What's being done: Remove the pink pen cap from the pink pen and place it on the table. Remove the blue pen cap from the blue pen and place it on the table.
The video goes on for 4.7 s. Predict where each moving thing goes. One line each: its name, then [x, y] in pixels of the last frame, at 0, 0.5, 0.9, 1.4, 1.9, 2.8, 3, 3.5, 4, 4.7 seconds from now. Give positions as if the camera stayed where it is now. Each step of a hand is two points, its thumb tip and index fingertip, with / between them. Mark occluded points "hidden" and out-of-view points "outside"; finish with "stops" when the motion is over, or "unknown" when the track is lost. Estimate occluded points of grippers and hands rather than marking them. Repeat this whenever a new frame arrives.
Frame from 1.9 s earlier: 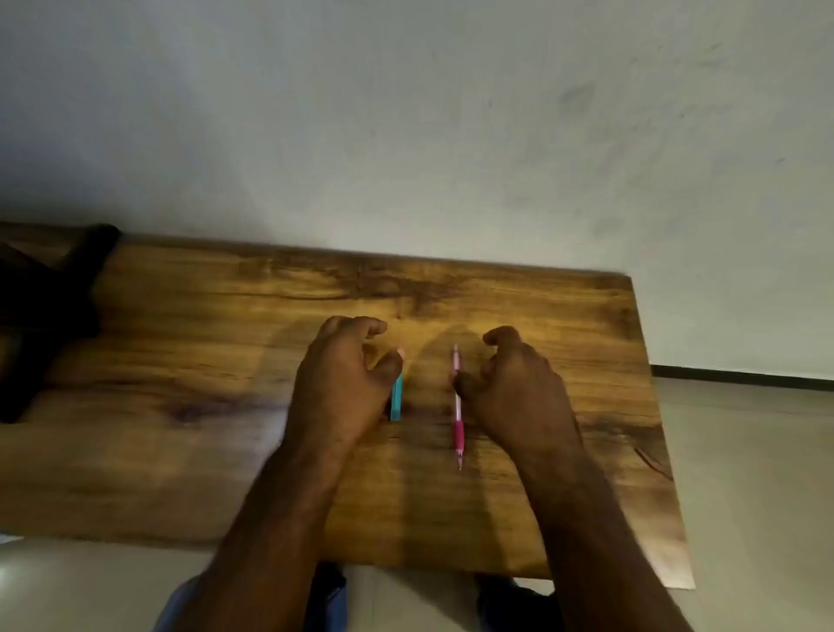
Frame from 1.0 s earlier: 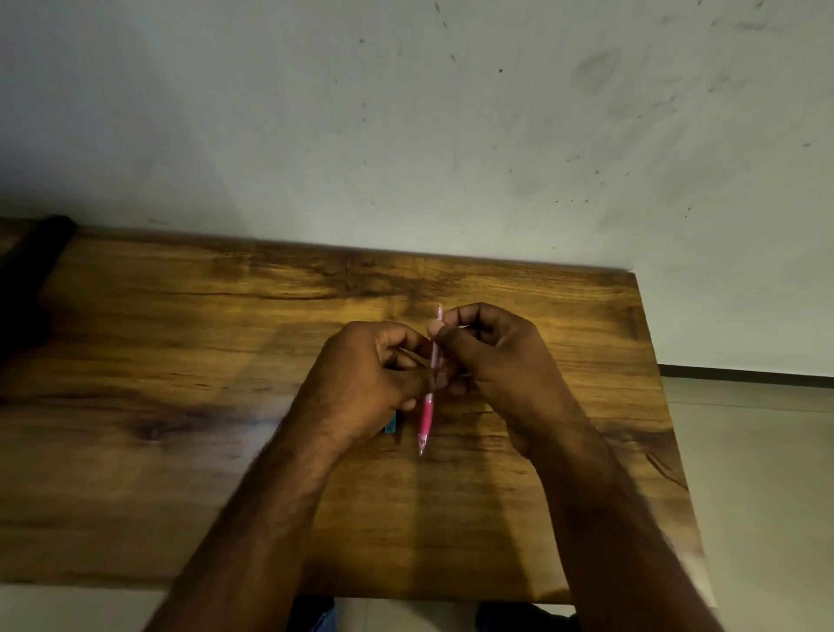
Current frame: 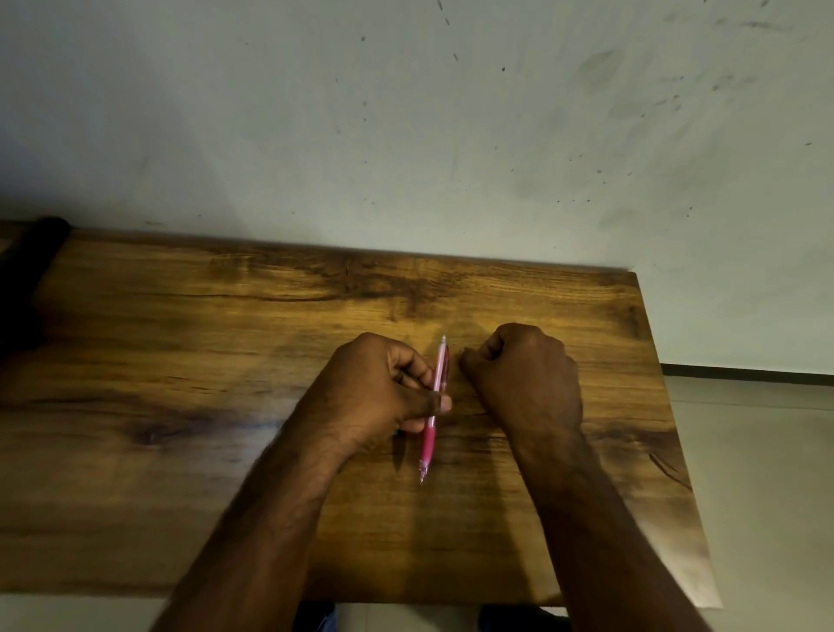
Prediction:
pink mechanical pencil: [434, 409] [442, 410] [444, 412] [441, 425] [440, 414] [438, 413] stops
tiny white pencil eraser: [444, 339] [455, 338] [461, 333] [472, 343] [482, 352] stops
teal pencil lead case: hidden hidden hidden hidden hidden [391, 402] [391, 403] [377, 374] [371, 380] [341, 353]
left hand: [447, 406]/[436, 390] [456, 409]/[447, 390] [457, 411]/[449, 394] [456, 422]/[443, 406] [451, 411]/[439, 395] [408, 375]/[374, 366] [414, 385]/[379, 379] [396, 379]/[376, 367] [393, 384]/[388, 359] [370, 357]/[361, 342]
right hand: [466, 346]/[482, 361] [466, 312]/[467, 341] [459, 324]/[462, 348] [482, 339]/[491, 356] [458, 410]/[468, 420] [418, 436]/[449, 442] [411, 432]/[446, 441] [431, 323]/[443, 333] [407, 346]/[415, 340] [366, 391]/[364, 374]

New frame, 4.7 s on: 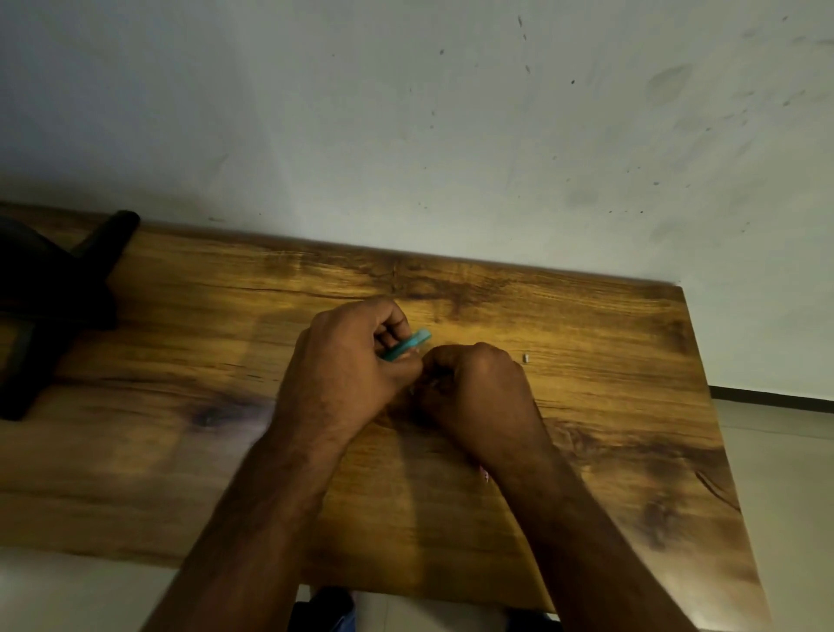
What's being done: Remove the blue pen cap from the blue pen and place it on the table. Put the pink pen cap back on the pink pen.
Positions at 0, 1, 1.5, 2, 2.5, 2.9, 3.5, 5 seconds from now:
pink mechanical pencil: [483, 470] [483, 470] [483, 470] [483, 470] [483, 470] [483, 470] [483, 470] [439, 321]
teal pencil lead case: [404, 347] [423, 322] [423, 335] [418, 334] [409, 355] hidden hidden [438, 355]
thin pencil lead: hidden hidden hidden [461, 338] [482, 327] [444, 339] [461, 333] hidden
left hand: [419, 355]/[412, 340] [436, 342]/[437, 313] [428, 347]/[423, 325] [422, 345]/[417, 325] [415, 363]/[409, 345] [451, 346]/[442, 323] [455, 324]/[449, 318] [449, 322]/[442, 294]
right hand: [412, 388]/[410, 372] [451, 349]/[442, 331] [462, 342]/[466, 328] [480, 337]/[489, 322] [505, 322]/[522, 303] [472, 331]/[495, 295] [467, 323]/[462, 325] [554, 286]/[544, 291]

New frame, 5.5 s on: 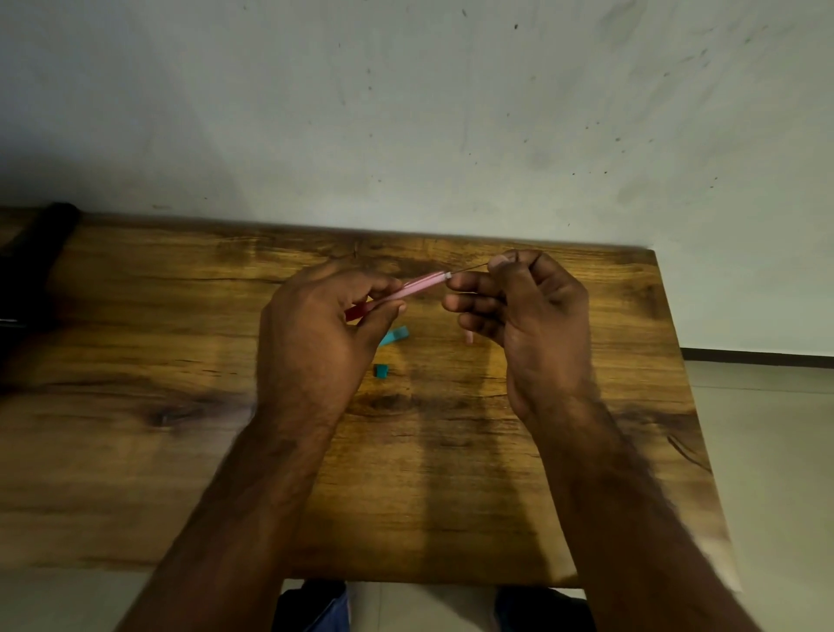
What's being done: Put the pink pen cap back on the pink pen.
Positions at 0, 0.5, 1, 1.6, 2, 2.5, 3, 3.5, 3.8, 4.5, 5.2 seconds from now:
pink mechanical pencil: [386, 300] [391, 298] [385, 294] [387, 294] [384, 295] [382, 295] [391, 301] [399, 303] [400, 303] [403, 306] [406, 302]
tiny white pencil eraser: hidden hidden hidden hidden [495, 333] [487, 311] [477, 285] [471, 279] stops
left hand: [401, 300]/[394, 270] [405, 300]/[399, 271] [398, 294]/[391, 268] [401, 293]/[397, 267] [399, 294]/[395, 268] [399, 295]/[395, 271] [408, 299]/[403, 274] [414, 301]/[410, 277] [417, 302]/[413, 278] [418, 299]/[417, 276] [405, 293]/[418, 280]
right hand: [501, 255]/[490, 261] [489, 262]/[478, 267] [467, 266]/[448, 276] [469, 258]/[447, 279] [511, 289]/[502, 293] [496, 324]/[488, 316] [483, 281]/[504, 264] [474, 275]/[503, 264] [470, 277]/[500, 264] [473, 274]/[510, 262] [477, 281]/[505, 264]

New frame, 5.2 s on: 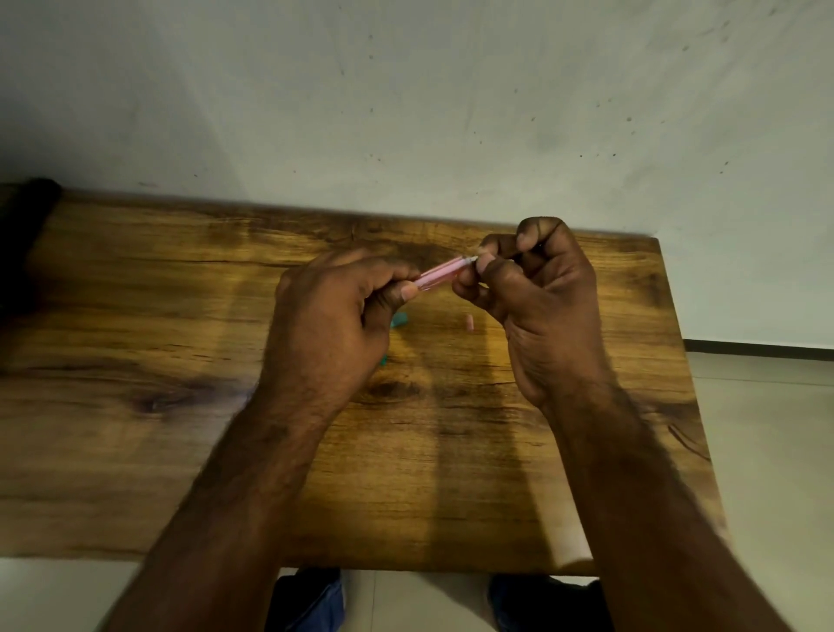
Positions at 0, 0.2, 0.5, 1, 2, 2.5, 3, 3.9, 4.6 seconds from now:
pink mechanical pencil: [409, 287] [408, 288] [401, 290] [398, 287] [399, 290] [399, 294] [402, 295] [432, 332] [452, 333]
small translucent pink cap: [469, 322] [469, 322] [469, 322] [463, 322] [467, 266] [462, 270] [460, 267] [411, 272] [443, 273]
tiny white pencil eraser: [473, 259] [472, 263] [461, 271] [456, 264] [457, 269] hidden hidden hidden hidden
left hand: [407, 278]/[420, 264] [406, 280]/[418, 262] [397, 284]/[411, 264] [397, 282]/[404, 258] [401, 286]/[406, 266] [401, 289]/[409, 268] [408, 288]/[411, 269] [424, 317]/[429, 296] [385, 318]/[385, 299]
right hand: [482, 267]/[512, 248] [483, 267]/[518, 249] [472, 276]/[511, 258] [459, 319]/[470, 306] [479, 271]/[501, 256] [473, 274]/[494, 260] [473, 271]/[491, 253] [440, 314]/[441, 305] [442, 339]/[452, 315]

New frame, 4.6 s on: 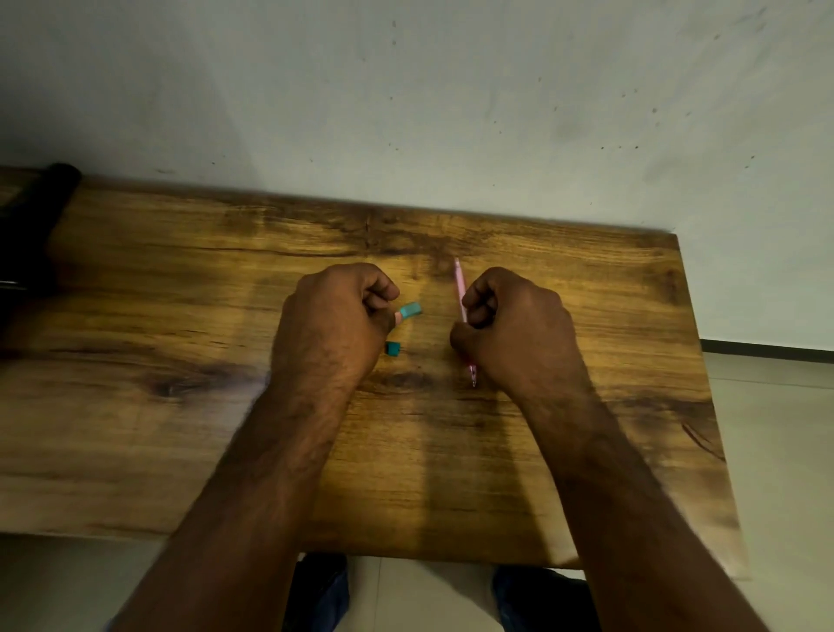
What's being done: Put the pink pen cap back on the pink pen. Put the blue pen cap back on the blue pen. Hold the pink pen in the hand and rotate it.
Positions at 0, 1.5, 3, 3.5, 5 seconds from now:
pink mechanical pencil: [465, 326] [469, 329] [469, 329] [469, 329] [557, 294]
small translucent pink cap: [457, 265] [466, 260] [466, 260] hidden [630, 253]
small dark teal cap: [392, 348] hidden [450, 290] [442, 293] hidden
left hand: [398, 309]/[398, 290] [413, 321]/[395, 290] [438, 308]/[434, 288] [433, 314]/[427, 298] [446, 265]/[438, 276]
right hand: [455, 331]/[465, 307] [442, 293]/[450, 290] [458, 293]/[453, 276] [464, 284]/[466, 254] [636, 234]/[589, 281]

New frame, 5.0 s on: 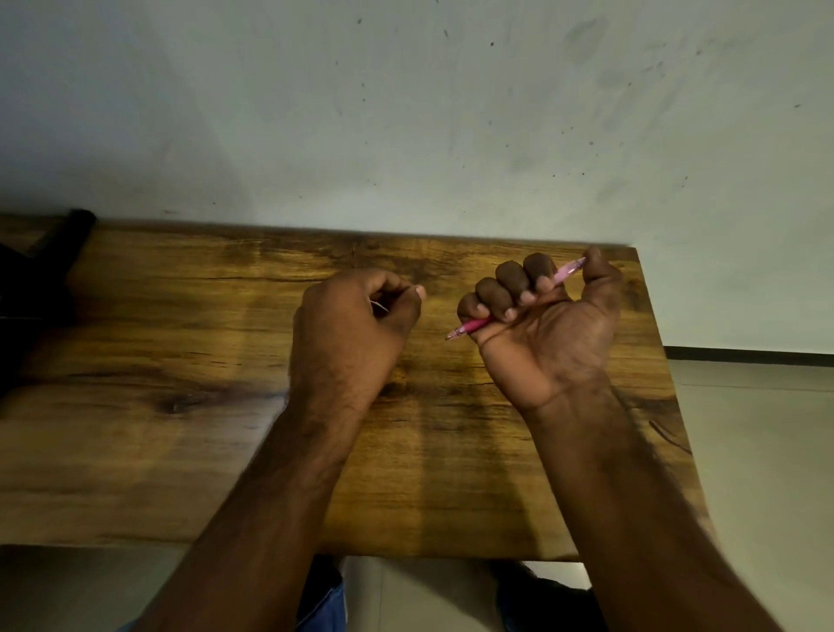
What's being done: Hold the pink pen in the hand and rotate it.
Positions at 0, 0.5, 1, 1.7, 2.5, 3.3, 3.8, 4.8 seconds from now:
pink mechanical pencil: [513, 301] [545, 309] [518, 320] [504, 314] [513, 304] [529, 300] stops
small translucent pink cap: [577, 263] [620, 272] [580, 279] [563, 279] [574, 273] [593, 279] [592, 283] [588, 288]
left hand: [420, 282]/[414, 292] [426, 301]/[425, 307] [437, 306]/[437, 309] [428, 297]/[429, 297] [423, 296]/[423, 298] [430, 307]/[427, 302] [431, 308]/[428, 303] [436, 316]/[433, 308]
right hand: [582, 247]/[541, 289] [626, 259]/[573, 297] [589, 263]/[543, 303] [569, 267]/[530, 302] [581, 260]/[540, 291] [599, 268]/[559, 289] [601, 272]/[559, 292] [596, 276]/[560, 293]

